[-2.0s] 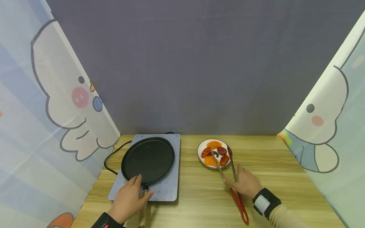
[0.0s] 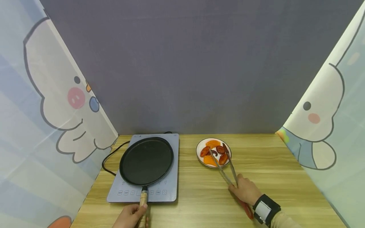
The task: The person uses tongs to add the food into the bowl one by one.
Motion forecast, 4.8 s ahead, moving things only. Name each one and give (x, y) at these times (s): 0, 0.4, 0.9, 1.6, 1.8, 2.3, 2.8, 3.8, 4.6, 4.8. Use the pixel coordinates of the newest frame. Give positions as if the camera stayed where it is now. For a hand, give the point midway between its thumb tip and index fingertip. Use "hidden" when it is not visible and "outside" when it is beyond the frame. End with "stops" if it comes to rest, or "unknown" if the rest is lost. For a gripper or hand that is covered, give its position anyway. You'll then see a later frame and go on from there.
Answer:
metal tongs with red handles: (233, 182) (237, 180) (241, 178) (249, 167) (249, 164) (249, 155) (246, 147) (236, 133) (240, 138) (241, 139)
right hand: (236, 189) (239, 184) (244, 180) (250, 172) (251, 170) (253, 161) (250, 152) (240, 137) (244, 142) (244, 144)

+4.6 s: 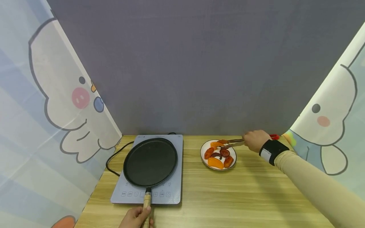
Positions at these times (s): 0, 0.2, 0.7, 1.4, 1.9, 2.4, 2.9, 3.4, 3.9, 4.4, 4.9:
metal tongs with red handles: (246, 141) (247, 142) (248, 146) (250, 148) (250, 148) (250, 149) (244, 147) (231, 145) (215, 147) (204, 150) (190, 155)
orange pumpkin slice: (217, 144) (217, 144) (217, 144) (216, 142) (216, 141) (216, 141) (209, 138) (194, 137) (179, 139) (170, 144) (155, 148)
right hand: (250, 145) (251, 147) (252, 150) (253, 153) (253, 153) (253, 153) (247, 152) (232, 151) (216, 153) (205, 157) (190, 161)

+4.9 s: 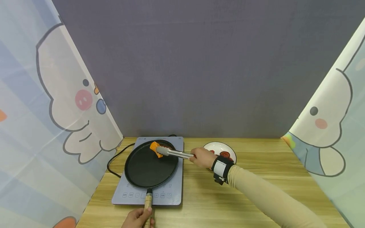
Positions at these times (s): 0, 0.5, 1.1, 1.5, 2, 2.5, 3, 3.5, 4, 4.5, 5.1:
metal tongs with red handles: (190, 156) (180, 159) (173, 161) (170, 160) (168, 158) (168, 158) (169, 158) (170, 156) (172, 155) (175, 156) (186, 153)
orange pumpkin slice: (156, 149) (147, 151) (142, 152) stops
right hand: (190, 162) (178, 164) (171, 167) (168, 166) (168, 166) (168, 166) (170, 165) (171, 162) (171, 159) (173, 161) (185, 158)

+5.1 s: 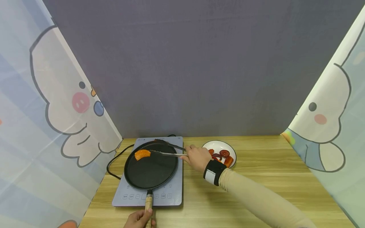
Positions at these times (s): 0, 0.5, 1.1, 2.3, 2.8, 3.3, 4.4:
metal tongs with red handles: (185, 153) (198, 150) (210, 148) (228, 151) (238, 155) (245, 158) (253, 163)
right hand: (184, 158) (195, 154) (210, 150) (229, 155) (239, 160) (248, 164) (255, 170)

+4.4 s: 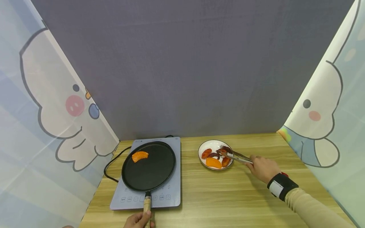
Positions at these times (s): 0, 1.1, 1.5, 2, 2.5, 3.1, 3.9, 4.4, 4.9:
metal tongs with red handles: (250, 161) (250, 161) (250, 160) (249, 159) (246, 156) (239, 154) (226, 151) (211, 151) (202, 151)
round red tomato slice: (224, 151) (224, 150) (224, 150) (223, 148) (220, 145) (213, 143) (200, 141) (185, 143) (177, 144)
right hand: (253, 168) (252, 168) (252, 169) (252, 168) (249, 164) (241, 161) (227, 158) (212, 158) (204, 158)

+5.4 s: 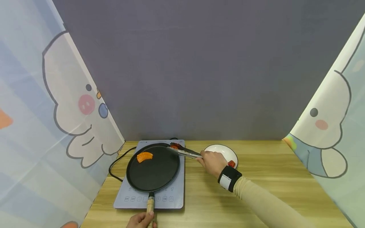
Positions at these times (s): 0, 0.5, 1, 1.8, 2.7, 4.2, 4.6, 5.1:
metal tongs with red handles: (200, 156) (195, 159) (192, 158) (188, 159) (188, 160) (188, 160) (191, 160) (202, 156)
round red tomato slice: (175, 147) (170, 150) (168, 151) (165, 152) (163, 153) stops
right hand: (200, 162) (195, 166) (192, 165) (187, 164) (186, 164) (187, 164) (190, 164) (201, 159)

